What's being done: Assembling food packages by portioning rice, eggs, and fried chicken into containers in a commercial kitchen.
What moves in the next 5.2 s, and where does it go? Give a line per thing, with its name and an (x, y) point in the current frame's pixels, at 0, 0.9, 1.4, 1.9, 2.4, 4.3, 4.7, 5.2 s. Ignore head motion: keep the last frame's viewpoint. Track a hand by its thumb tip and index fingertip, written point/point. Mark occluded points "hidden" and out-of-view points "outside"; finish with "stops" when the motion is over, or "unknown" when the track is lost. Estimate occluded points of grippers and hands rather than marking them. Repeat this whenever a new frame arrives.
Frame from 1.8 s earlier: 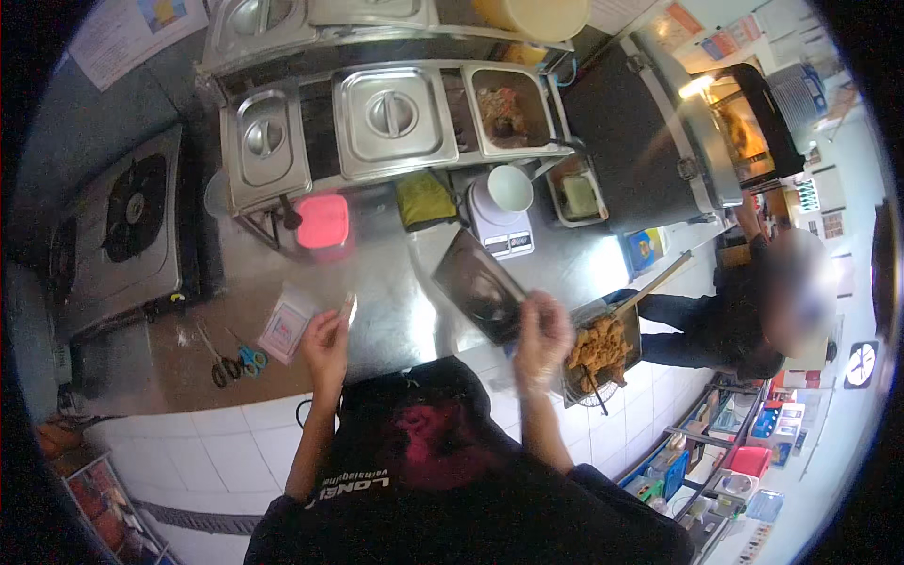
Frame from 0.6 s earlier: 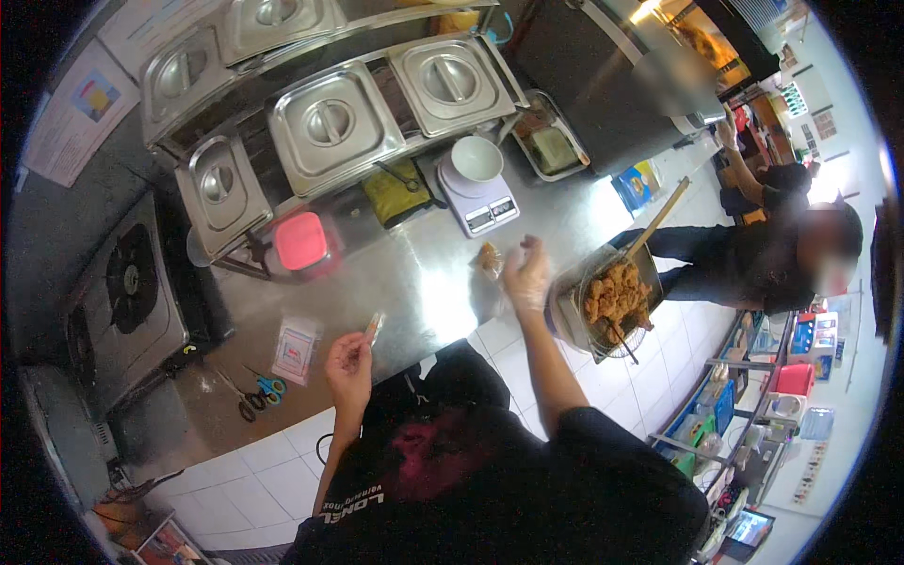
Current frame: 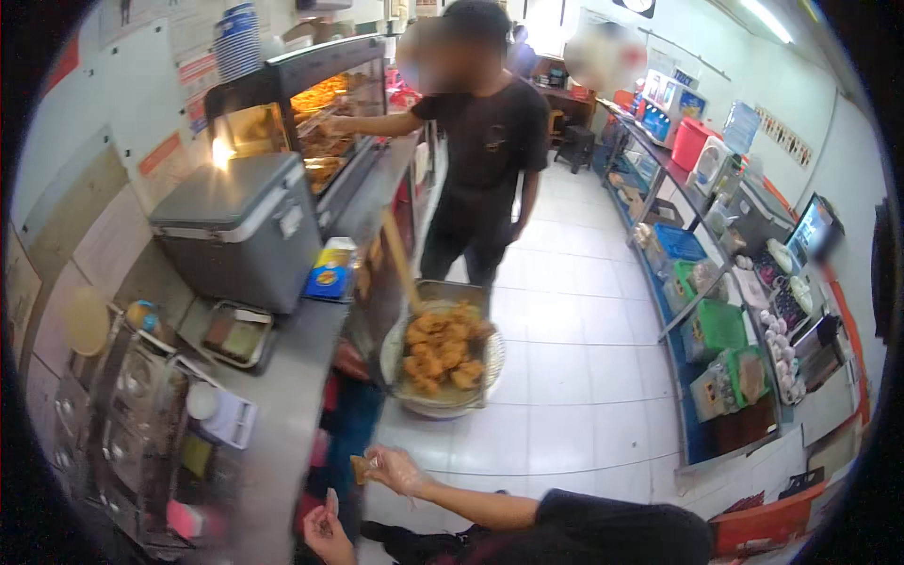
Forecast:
small sauce sachet: (332, 501) (596, 241) (543, 187) (474, 106) (418, 93) hidden hidden hidden
small brown sauce sachet: (360, 469) (659, 319) (582, 194) (494, 114) (427, 95) hidden hidden hidden
left hand: (333, 511)/(324, 503) (593, 241)/(588, 239) (546, 185)/(541, 190) (470, 106)/(469, 106) (420, 94)/(419, 94) (416, 145)/(413, 150) stops
right hand: (365, 476)/(371, 461) (658, 311)/(659, 316) (586, 189)/(587, 191) (496, 111)/(497, 112) (431, 94)/(428, 94) (359, 103)/(358, 102) (364, 113)/(363, 113) (361, 113)/(364, 114)

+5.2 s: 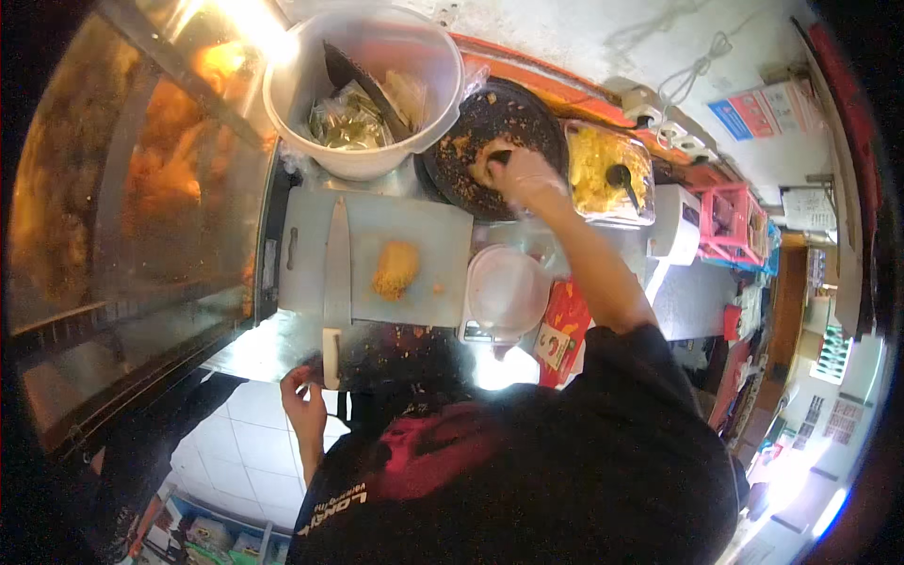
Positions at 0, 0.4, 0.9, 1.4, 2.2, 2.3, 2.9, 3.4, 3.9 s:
black stone pestle: (499, 160) (497, 147) (515, 167) (397, 264) (385, 264) (391, 251) (522, 152) (552, 140) (542, 133)
left hand: (315, 387)/(306, 370) (314, 390)/(303, 377) (315, 388)/(305, 378) (324, 379)/(314, 366) (317, 389)/(310, 383) (315, 385)/(308, 379) (301, 388)/(297, 382) stops
right hand: (492, 157)/(517, 165) (497, 143)/(525, 153) (508, 176)/(534, 187) (393, 285)/(422, 268) (385, 268)/(406, 251) (385, 265)/(409, 246) (516, 157)/(544, 163) (547, 142)/(556, 159) (493, 178)/(464, 138)

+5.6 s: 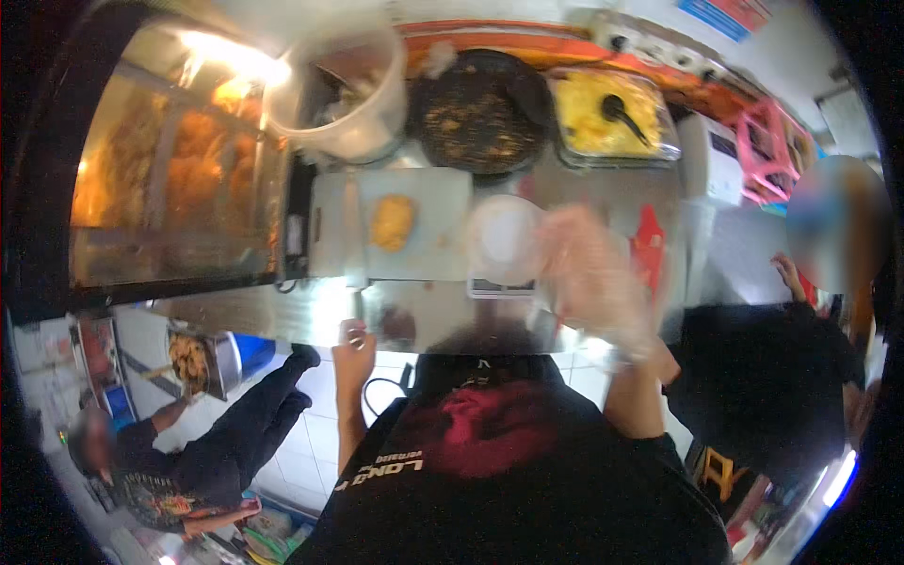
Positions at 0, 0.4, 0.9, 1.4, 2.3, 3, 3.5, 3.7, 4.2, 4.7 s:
fried chicken piece: (393, 222) (397, 206) (446, 148) (448, 122) (448, 122) (448, 122) (448, 122) (448, 122) (441, 125) (427, 131)
black stone pestle: (524, 96) (524, 96) hidden hidden (472, 72) (442, 99) (500, 80) (512, 103) stops
paper order ticket with blue marks: hidden hidden (46, 300) (88, 283) (844, 224) (807, 168) (810, 146) (825, 156) (828, 172) hidden
left hand: (369, 337)/(361, 326) (335, 327)/(323, 312) (74, 390)/(71, 382) unknown
right hand: (544, 255)/(541, 227) (383, 234)/(388, 188) (455, 149)/(460, 104) (455, 75)/(472, 59) (474, 102)/(490, 67) (446, 118)/(449, 96) (495, 85)/(512, 75) (462, 110)/(464, 72) (445, 158)/(440, 112) (421, 157)/(425, 127)

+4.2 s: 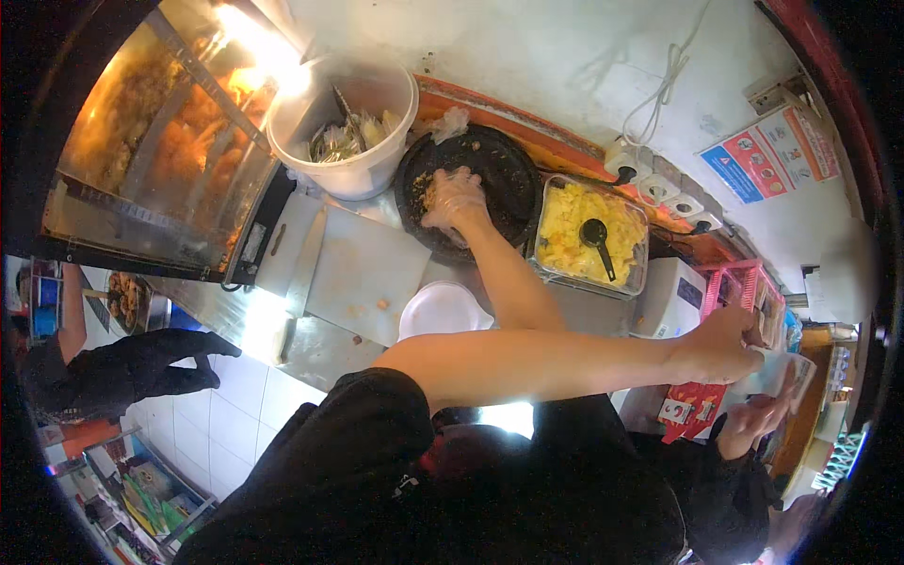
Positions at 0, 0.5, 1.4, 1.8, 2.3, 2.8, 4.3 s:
fried chicken piece: (439, 195) (425, 194) (662, 309) (721, 403) (752, 436) hidden hidden
left hand: (750, 357)/(748, 350) (491, 405)/(511, 380) (305, 406)/(318, 392) (403, 387)/(405, 382) (396, 377)/(392, 377) (346, 463)/(343, 459) unknown
right hand: (430, 223)/(446, 175) (409, 213)/(426, 185) (694, 322)/(689, 279) (720, 399)/(720, 392) (731, 494)/(724, 490) (397, 435)/(397, 427) (249, 341)/(254, 319)

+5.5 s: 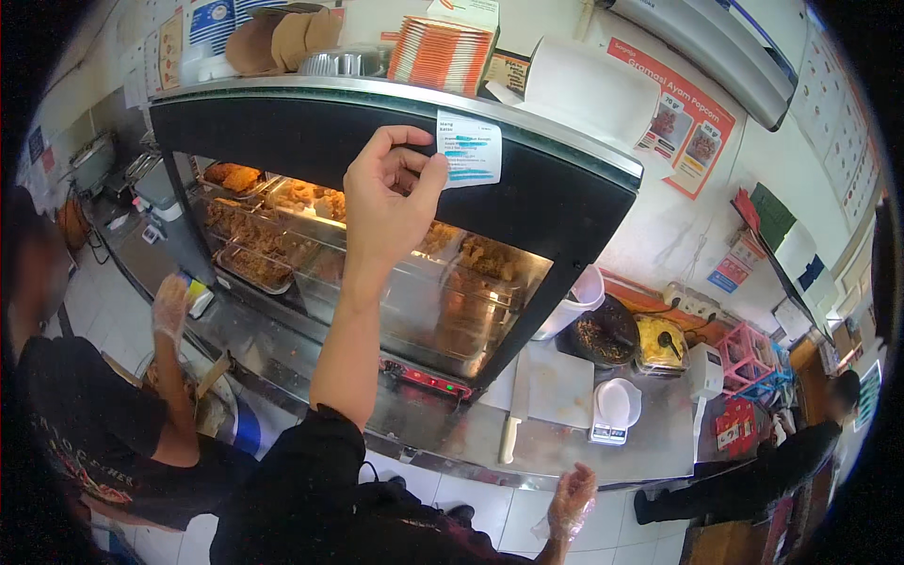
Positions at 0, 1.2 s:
left hand: (443, 160)/(431, 147) outside
right hand: (564, 478)/(576, 468) (738, 554)/(744, 506)

